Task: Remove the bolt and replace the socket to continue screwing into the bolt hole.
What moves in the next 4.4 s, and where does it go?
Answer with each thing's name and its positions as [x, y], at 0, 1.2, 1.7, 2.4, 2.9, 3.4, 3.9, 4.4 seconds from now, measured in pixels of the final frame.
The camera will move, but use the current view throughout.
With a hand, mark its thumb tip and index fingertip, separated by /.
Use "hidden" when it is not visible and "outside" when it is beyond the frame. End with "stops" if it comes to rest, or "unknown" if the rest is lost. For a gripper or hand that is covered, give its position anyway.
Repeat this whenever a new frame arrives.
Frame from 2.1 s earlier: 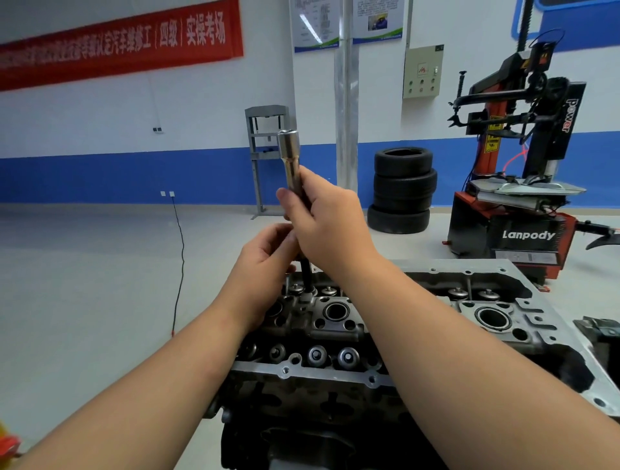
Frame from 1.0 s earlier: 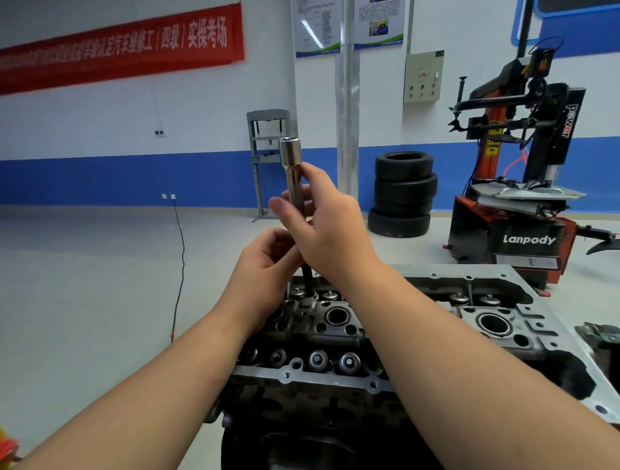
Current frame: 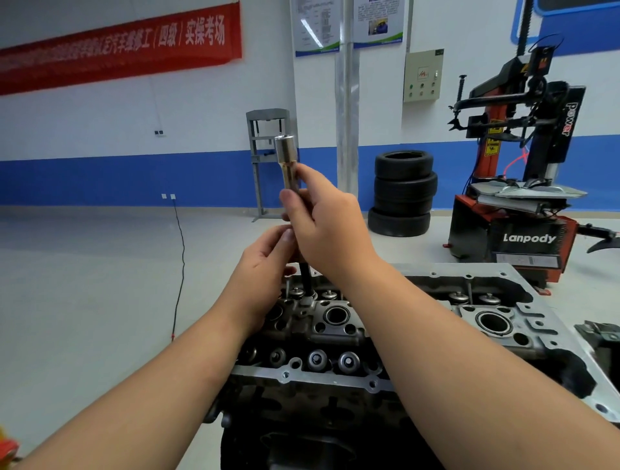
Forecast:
right hand: [287, 192]/[291, 165] [287, 192]/[291, 167] [286, 190]/[294, 155] [289, 189]/[289, 166] [287, 188]/[296, 156] [281, 193]/[288, 164] [277, 198]/[282, 180] [280, 199]/[280, 188]

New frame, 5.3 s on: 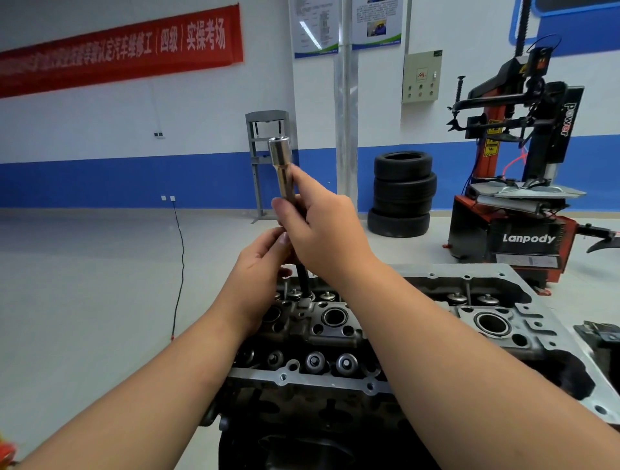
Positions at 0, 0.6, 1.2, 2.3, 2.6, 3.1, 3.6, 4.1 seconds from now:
left hand: [290, 230]/[307, 230] [302, 242]/[305, 228] [297, 234]/[309, 232] [303, 239]/[304, 241] [300, 237]/[309, 235] [303, 240]/[305, 233] [298, 236]/[305, 233] [294, 230]/[311, 229]
right hand: [278, 198]/[277, 176] [263, 208]/[273, 176] [277, 200]/[279, 172] [271, 199]/[281, 187] [263, 205]/[274, 171] [267, 204]/[277, 195] [279, 196]/[279, 179] [280, 196]/[283, 165]

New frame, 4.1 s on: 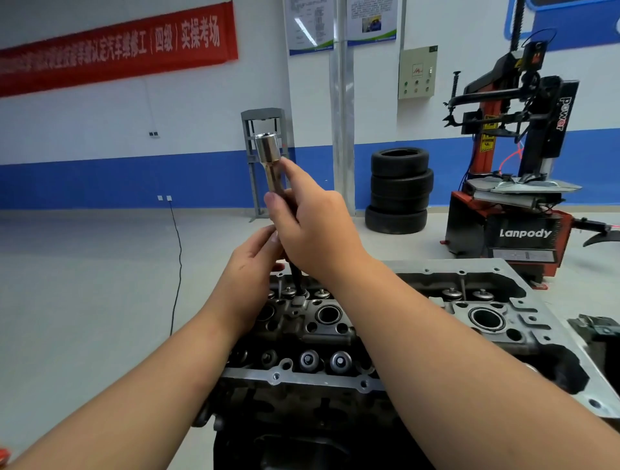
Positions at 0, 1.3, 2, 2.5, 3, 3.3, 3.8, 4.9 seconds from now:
left hand: [286, 227]/[304, 226] [293, 229]/[307, 232] [294, 235]/[299, 236] [287, 228]/[303, 230] [284, 230]/[308, 229] [291, 231]/[303, 233] [284, 230]/[309, 229] [295, 237]/[299, 239]
right hand: [271, 193]/[274, 161] [273, 193]/[281, 148] [266, 195]/[271, 183] [270, 191]/[271, 168] [272, 194]/[273, 171] [271, 191]/[278, 194] [266, 201]/[266, 186] [270, 196]/[273, 167]

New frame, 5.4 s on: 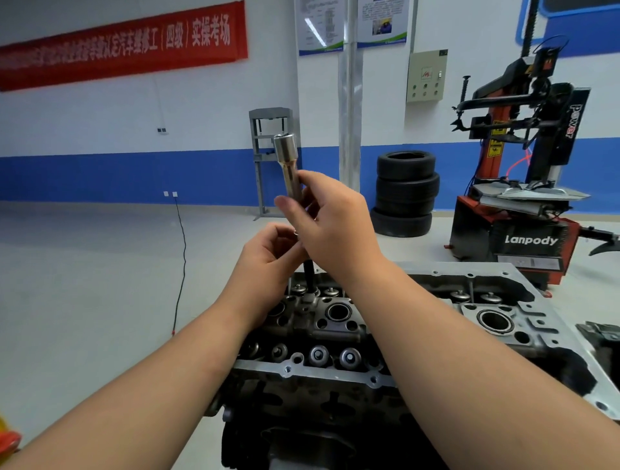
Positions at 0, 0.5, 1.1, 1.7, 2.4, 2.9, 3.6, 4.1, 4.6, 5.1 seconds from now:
right hand: [281, 195]/[287, 181] [293, 189]/[295, 192] [294, 190]/[297, 160] [286, 191]/[292, 176] [285, 191]/[292, 160] [280, 196]/[287, 169] [291, 192]/[297, 151] [286, 193]/[292, 158] [286, 189]/[293, 172] [288, 191]/[291, 177]

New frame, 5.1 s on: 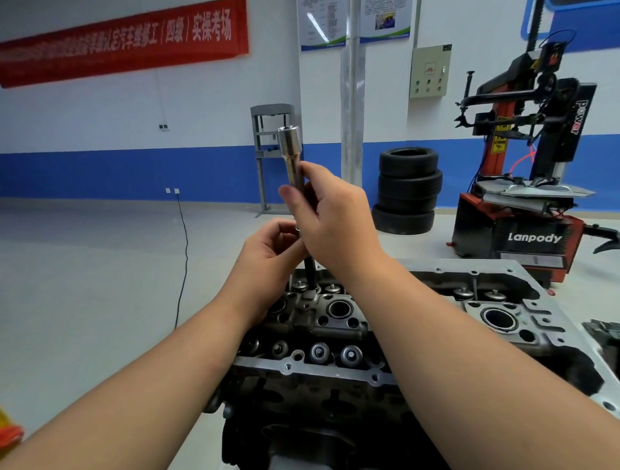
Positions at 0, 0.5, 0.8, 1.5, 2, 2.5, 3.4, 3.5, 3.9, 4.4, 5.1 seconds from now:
right hand: [288, 186]/[292, 172] [296, 181]/[300, 157] [284, 187]/[294, 160] [288, 182]/[297, 152] [285, 185]/[293, 154] [282, 188]/[289, 176] [285, 191]/[288, 172] [290, 186]/[290, 162] [287, 190]/[284, 180] [288, 186]/[293, 146] [286, 188]/[290, 152]

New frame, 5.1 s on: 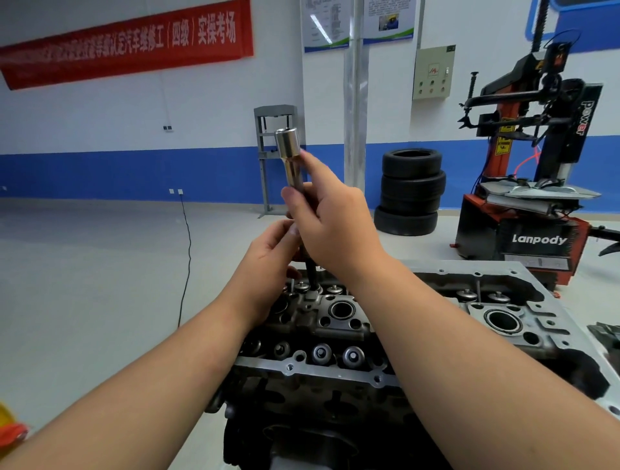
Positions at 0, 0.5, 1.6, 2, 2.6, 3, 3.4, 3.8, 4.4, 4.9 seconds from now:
left hand: [303, 224]/[317, 228] [303, 224]/[322, 227] [303, 228]/[313, 228] [304, 228]/[317, 229] [305, 226]/[316, 229] [306, 225]/[318, 226] [301, 223]/[317, 229] [308, 227]/[319, 226] [310, 229]/[314, 227] [313, 238]/[316, 231]
right hand: [288, 188]/[293, 153] [291, 186]/[296, 156] [286, 193]/[285, 172] [290, 191]/[290, 167] [282, 195]/[287, 161] [282, 196]/[285, 159] [287, 194]/[290, 154] [287, 195]/[290, 149] [277, 202]/[280, 177] [293, 174]/[303, 155]

